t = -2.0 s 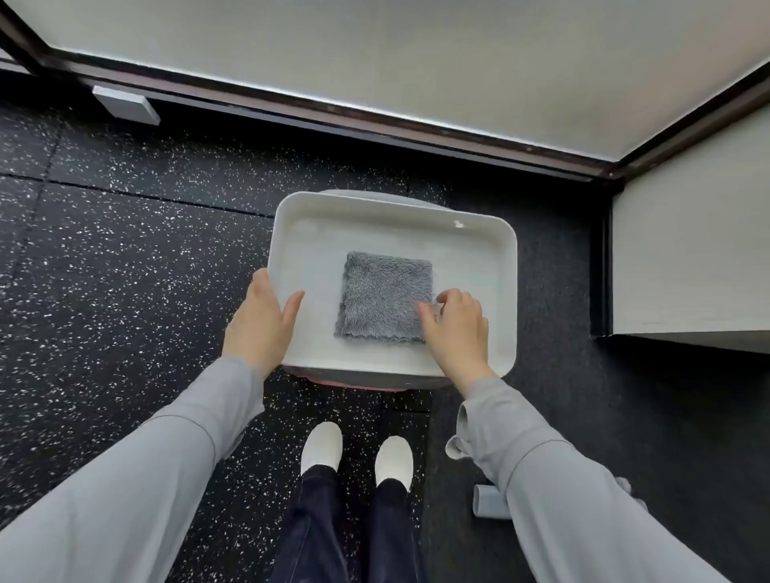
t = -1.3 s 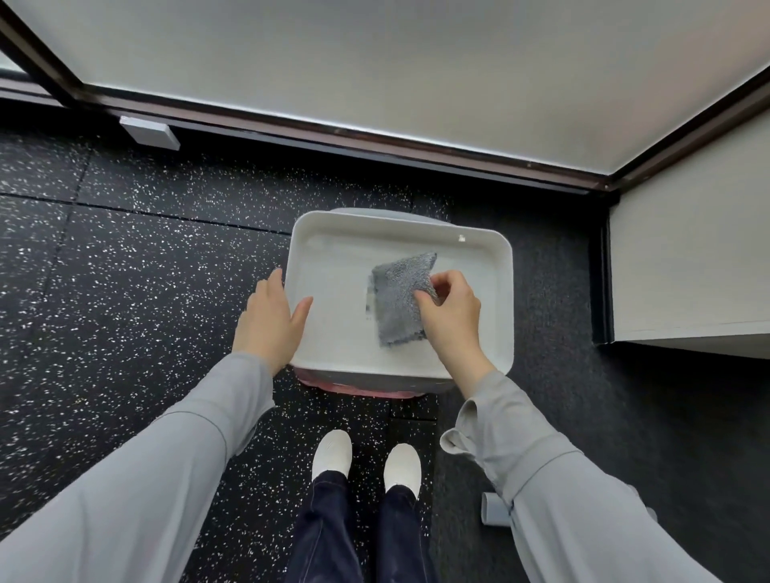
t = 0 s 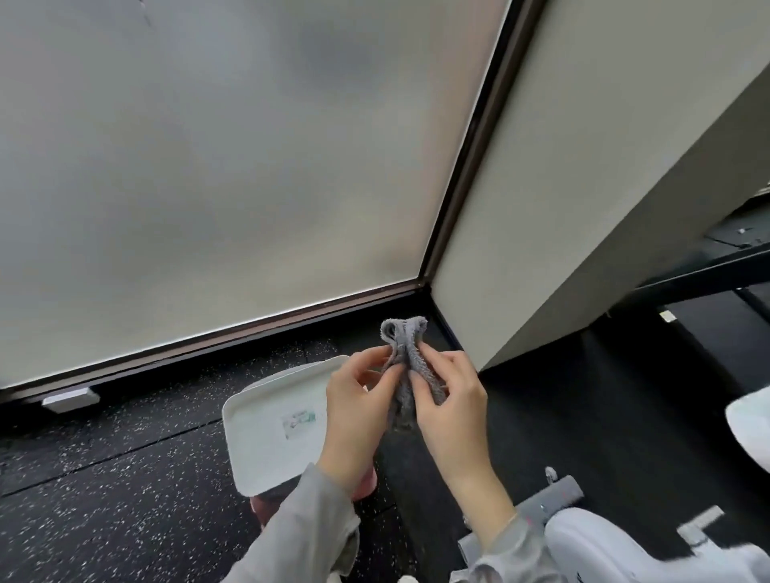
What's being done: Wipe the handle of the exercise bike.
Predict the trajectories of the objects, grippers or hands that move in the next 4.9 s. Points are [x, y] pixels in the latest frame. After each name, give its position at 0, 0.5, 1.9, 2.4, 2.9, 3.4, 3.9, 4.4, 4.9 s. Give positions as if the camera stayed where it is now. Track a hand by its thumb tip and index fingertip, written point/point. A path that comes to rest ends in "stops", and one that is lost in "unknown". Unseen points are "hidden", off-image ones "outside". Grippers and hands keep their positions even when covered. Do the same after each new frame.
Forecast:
gray towel: [407, 361] [622, 446] outside outside outside outside outside outside outside
left hand: [403, 363]/[405, 350] [565, 450]/[635, 442] outside outside outside outside outside outside outside
right hand: [413, 370]/[417, 339] [601, 445]/[615, 418] outside outside outside outside outside outside outside

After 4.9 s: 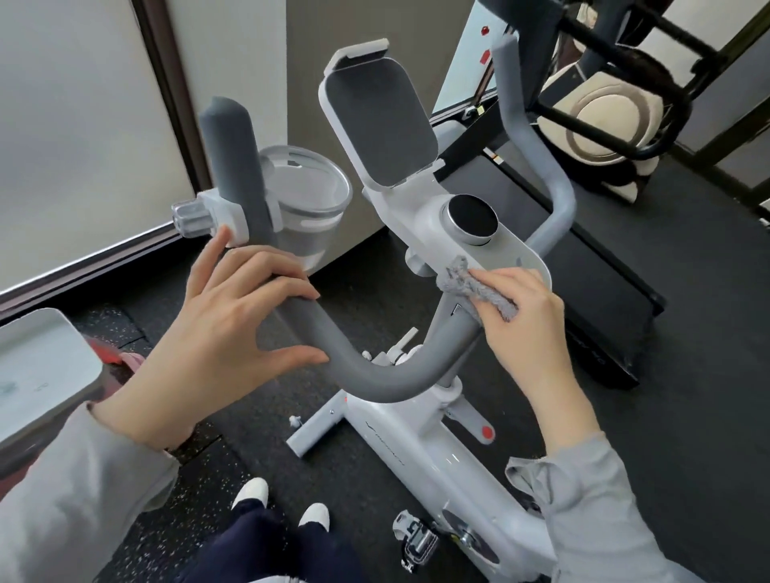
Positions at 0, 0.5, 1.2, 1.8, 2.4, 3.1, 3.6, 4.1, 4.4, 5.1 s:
gray towel: [474, 290] [409, 331] [347, 308] [374, 328] [485, 352] [370, 418] [248, 370] [225, 338] [302, 407] [437, 500]
left hand: [334, 353]/[316, 299] [334, 354]/[317, 299] [295, 327]/[294, 258] [278, 307]/[281, 233] [287, 305]/[280, 234] [287, 310]/[279, 238] [270, 300]/[278, 242] [245, 272]/[267, 244] [248, 286]/[267, 247] [306, 441]/[342, 402]
right hand: [479, 295]/[472, 269] [413, 322]/[399, 325] [341, 304]/[327, 295] [380, 341]/[367, 312] [469, 352]/[496, 326] [375, 406]/[392, 367] [258, 355]/[277, 323] [241, 315]/[247, 288] [313, 395]/[313, 372] [441, 511]/[462, 484]

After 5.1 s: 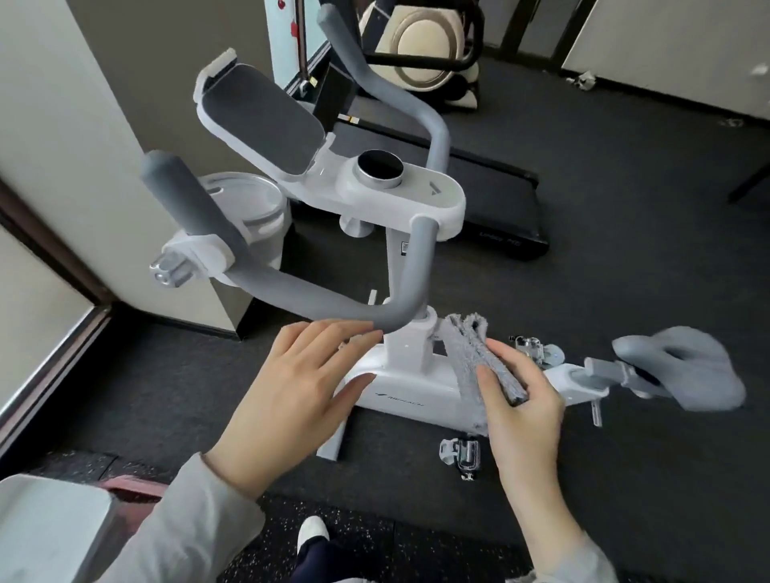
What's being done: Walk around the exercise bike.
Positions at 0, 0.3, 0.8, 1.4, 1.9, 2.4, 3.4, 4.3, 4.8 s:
gray towel: [474, 361] [602, 433] outside outside outside outside outside outside [693, 165]
left hand: [370, 375]/[377, 337] [473, 441]/[473, 405] [547, 550]/[526, 506] [559, 531]/[535, 507] [614, 506]/[590, 492] [766, 537]/[729, 519] [767, 380]/[726, 370] [698, 300]/[668, 305] [633, 261]/[608, 274]
right hand: [480, 367]/[484, 338] [610, 448]/[613, 417] outside outside outside outside outside outside [696, 169]/[692, 161]

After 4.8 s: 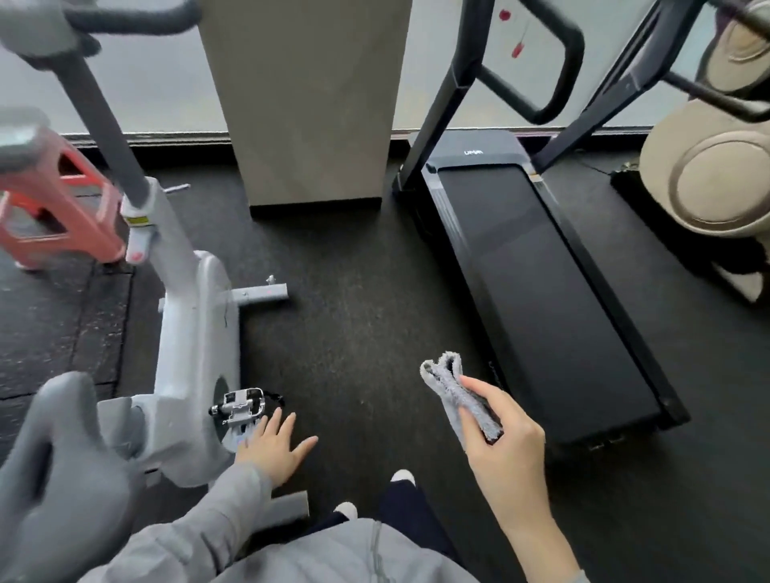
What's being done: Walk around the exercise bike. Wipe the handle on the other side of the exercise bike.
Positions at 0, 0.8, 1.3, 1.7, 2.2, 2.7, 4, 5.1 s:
gray towel: [455, 393] [380, 167] [294, 122] [145, 8] outside [157, 10] outside outside
left hand: [314, 433]/[291, 408] [292, 303]/[262, 302] [225, 239]/[200, 239] [112, 92]/[97, 88] [52, 1]/outside [129, 8]/[119, 8] outside outside
right hand: [461, 410]/[456, 381] [389, 177]/[377, 158] [303, 133]/[287, 109] [160, 17]/outside [87, 14]/outside [187, 32]/outside outside outside

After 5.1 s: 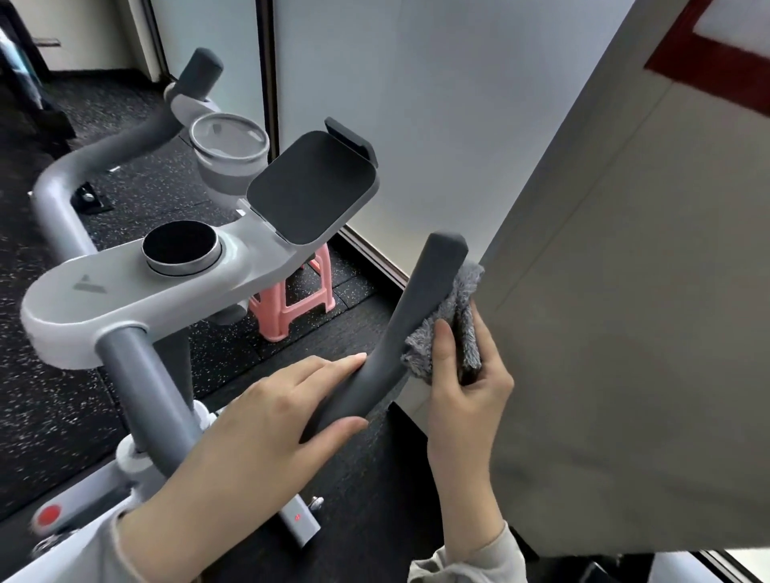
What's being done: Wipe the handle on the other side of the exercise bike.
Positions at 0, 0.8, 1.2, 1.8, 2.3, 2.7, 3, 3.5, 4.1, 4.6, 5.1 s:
gray towel: [450, 322] [326, 468] [201, 523] [98, 409] [50, 484] [152, 340] [155, 348] [229, 444] [311, 376] [358, 344] [384, 256]
left hand: [367, 426]/[376, 354] [194, 506]/[239, 450] [113, 404]/[157, 374] [101, 367]/[136, 348] [91, 372]/[122, 340] [94, 374]/[125, 336] [95, 385]/[126, 333] [117, 462]/[172, 404] [131, 454]/[186, 402] [151, 447]/[189, 402] [136, 457]/[202, 396]
right hand: [439, 319]/[454, 288] [327, 465]/[357, 425] [194, 518]/[256, 490] [115, 388]/[134, 381] [33, 468]/[99, 453] [143, 333]/[155, 311] [134, 339]/[143, 338] [228, 430]/[230, 443] [308, 370]/[322, 375] [362, 340]/[364, 340] [405, 260]/[363, 239]

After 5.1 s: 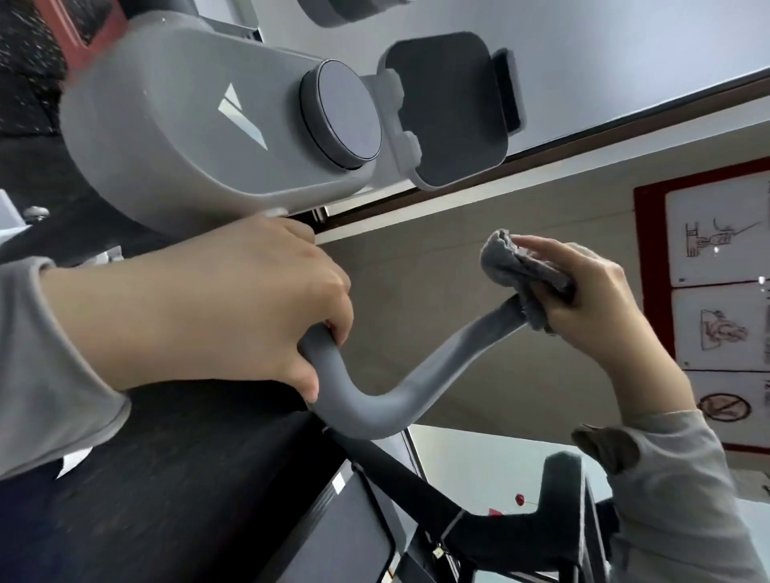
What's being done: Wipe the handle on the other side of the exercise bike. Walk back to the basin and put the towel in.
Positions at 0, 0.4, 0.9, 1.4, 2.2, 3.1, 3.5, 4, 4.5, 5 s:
gray towel: [521, 272] [559, 259] [554, 271] [495, 330] [333, 512] hidden hidden hidden hidden hidden
left hand: [337, 406]/[355, 337] [325, 417]/[324, 372] [330, 409]/[336, 355] [309, 402]/[329, 349] [36, 491]/[50, 396] unknown
right hand: [538, 288]/[512, 244] [573, 277]/[565, 242] [553, 288]/[550, 254] [488, 355]/[511, 311] [322, 514]/[351, 499] unknown

